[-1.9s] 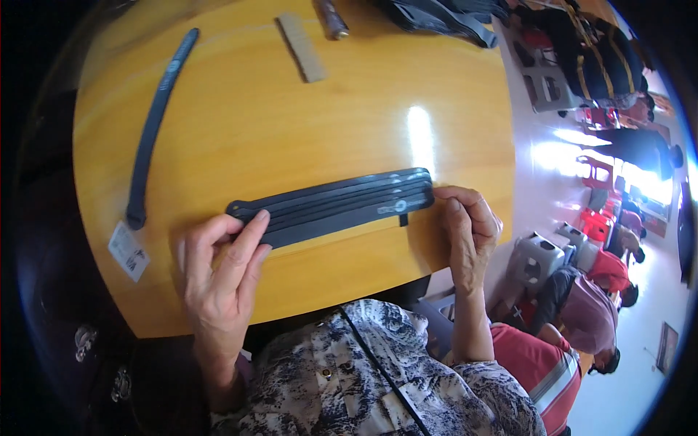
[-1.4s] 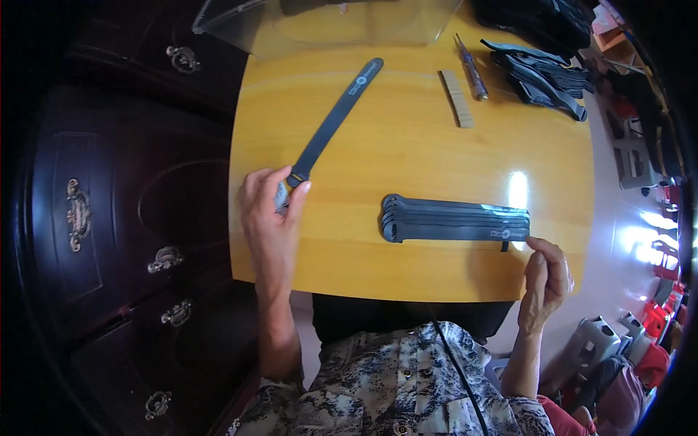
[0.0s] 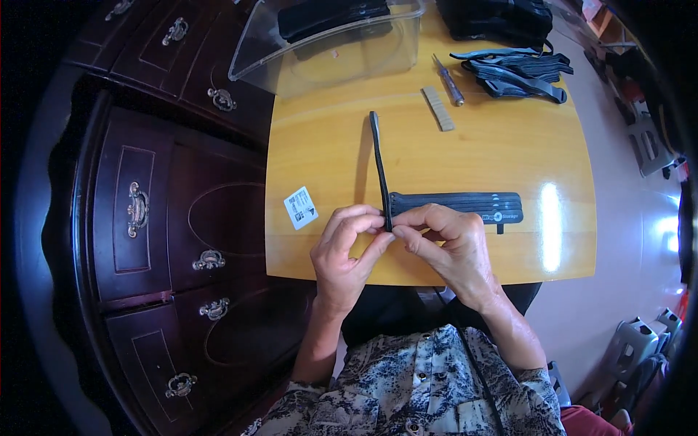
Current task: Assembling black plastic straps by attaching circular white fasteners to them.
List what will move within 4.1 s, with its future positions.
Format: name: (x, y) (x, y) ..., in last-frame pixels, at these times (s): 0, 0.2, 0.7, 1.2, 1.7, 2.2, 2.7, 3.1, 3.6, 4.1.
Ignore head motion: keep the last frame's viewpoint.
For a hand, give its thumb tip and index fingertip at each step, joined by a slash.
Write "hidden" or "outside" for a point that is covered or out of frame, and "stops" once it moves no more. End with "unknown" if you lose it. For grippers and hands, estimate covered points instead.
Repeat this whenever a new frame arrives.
black hook-and-loop strap: (381, 171) (377, 173) (353, 191) (342, 185) (339, 185) (345, 181) (337, 175) (335, 173) stops
left hand: (389, 234)/(379, 219) (384, 241)/(374, 227) (367, 257)/(358, 245) (356, 250)/(347, 238) (353, 245)/(344, 232) (353, 244)/(339, 230) (335, 234)/(325, 223) (334, 232)/(327, 222) stops
right hand: (404, 234)/(402, 224) (398, 239)/(397, 229) (380, 256)/(380, 248) (370, 247)/(368, 239) (359, 246)/(370, 236) (360, 243)/(371, 239) (342, 235)/(346, 224) (346, 228)/(345, 220) (345, 228)/(349, 219) (347, 226)/(351, 217)

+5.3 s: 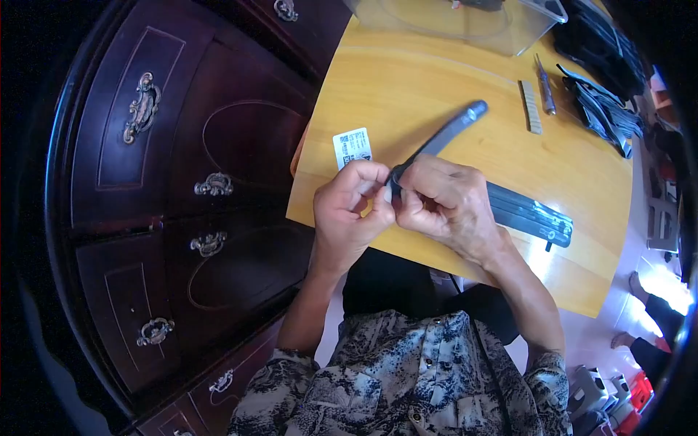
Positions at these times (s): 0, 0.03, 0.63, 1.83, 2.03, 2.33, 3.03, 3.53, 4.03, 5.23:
black hook-and-loop strap: (436, 142) (439, 145) (413, 131) (439, 182) (448, 181) (413, 146) (429, 109) stops
black hook-and-loop strap: hidden hidden hidden (501, 78) (543, 53) hidden (514, 252) (497, 254) (505, 234) (507, 229)
left hand: (389, 191)/(388, 177) (387, 191)/(387, 177) (386, 178)/(392, 182) (411, 236)/(414, 234) (393, 258)/(394, 255) (369, 220)/(372, 223) (450, 208)/(452, 199) (443, 238)/(445, 233) (442, 219)/(446, 210) (447, 211)/(442, 207)
right hand: (409, 195)/(419, 195) (409, 195)/(419, 196) (415, 184)/(420, 184) (520, 56)/(493, 65) (584, 15)/(565, 13) unknown

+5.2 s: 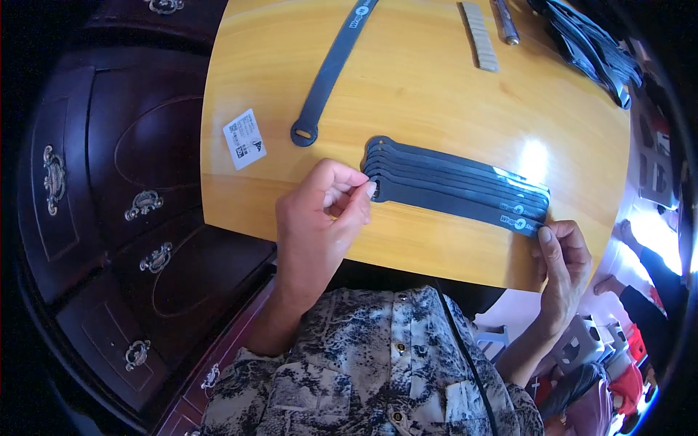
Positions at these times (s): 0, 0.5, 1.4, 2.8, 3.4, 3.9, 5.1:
black hook-and-loop strap: (329, 68) (329, 68) (329, 68) (329, 68) (329, 68) (329, 68) (320, 87)
black hook-and-loop strap: (453, 207) (462, 207) (472, 205) (471, 202) (495, 233) stops
left hand: (370, 188)/(361, 185) (366, 187)/(359, 189) (359, 185)/(351, 187) (359, 183)/(351, 180) (378, 207)/(380, 197) (396, 200)/(414, 190) (287, 178)/(269, 142)
right hand: (547, 228)/(544, 236) (539, 228)/(538, 234) (532, 223)/(535, 232) (531, 214)/(546, 219) (526, 241)/(529, 241) (488, 202)/(485, 211) (297, 176)/(305, 166)

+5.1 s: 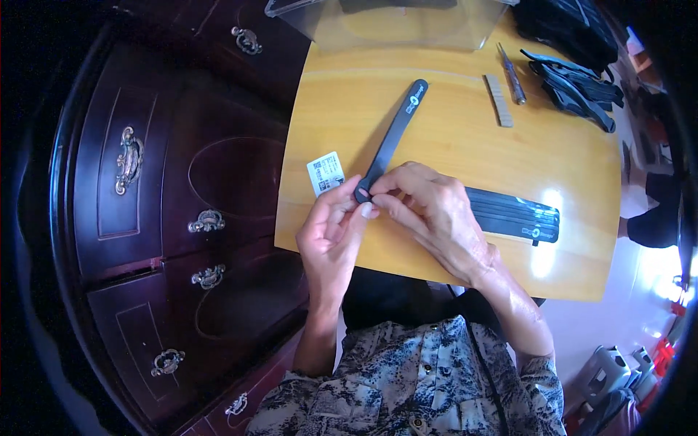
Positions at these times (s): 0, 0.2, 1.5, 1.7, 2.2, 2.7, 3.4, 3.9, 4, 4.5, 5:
black hook-and-loop strap: (392, 141) (393, 147) (401, 148) (396, 144) (394, 138) (403, 137) (403, 130) (398, 124) (386, 125) (402, 130) (398, 132)
left hand: (368, 206)/(356, 177) (370, 215)/(363, 182) (399, 217)/(389, 194) (389, 215)/(383, 203) (377, 209)/(373, 198) (377, 202)/(373, 189) (378, 196)/(377, 181) (387, 191)/(382, 179) (387, 192)/(381, 179) (386, 193)/(377, 178) (383, 185)/(383, 180)
right hand: (384, 201)/(388, 195) (388, 211)/(392, 202) (423, 209)/(422, 201) (413, 211)/(414, 200) (397, 206)/(403, 194) (393, 207)/(401, 194) (394, 197)/(402, 185) (403, 193)/(405, 180) (404, 195)/(406, 181) (399, 191)/(409, 188) (395, 200)/(405, 186)

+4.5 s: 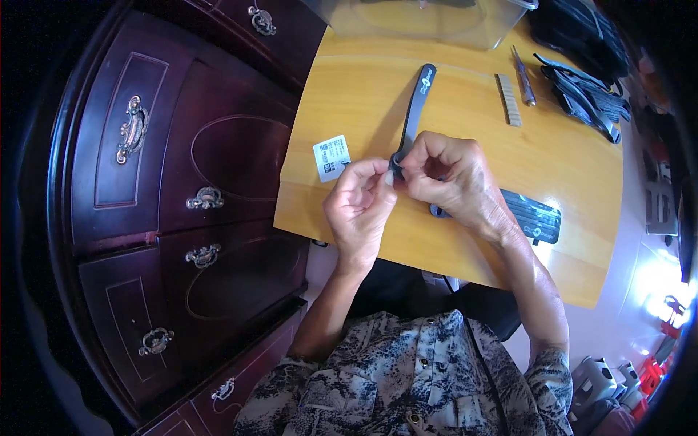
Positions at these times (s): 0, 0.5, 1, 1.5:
black hook-and-loop strap: (412, 119) (409, 120) (392, 142) (412, 164)
black hook-and-loop strap: hidden hidden (400, 123) (497, 56)
left hand: (393, 179)/(385, 163) (392, 170)/(392, 165) (390, 158)/(395, 151) (360, 235)/(358, 230)
right hand: (406, 177)/(416, 176) (403, 185)/(413, 172) (423, 111)/(425, 113) outside/(532, 2)

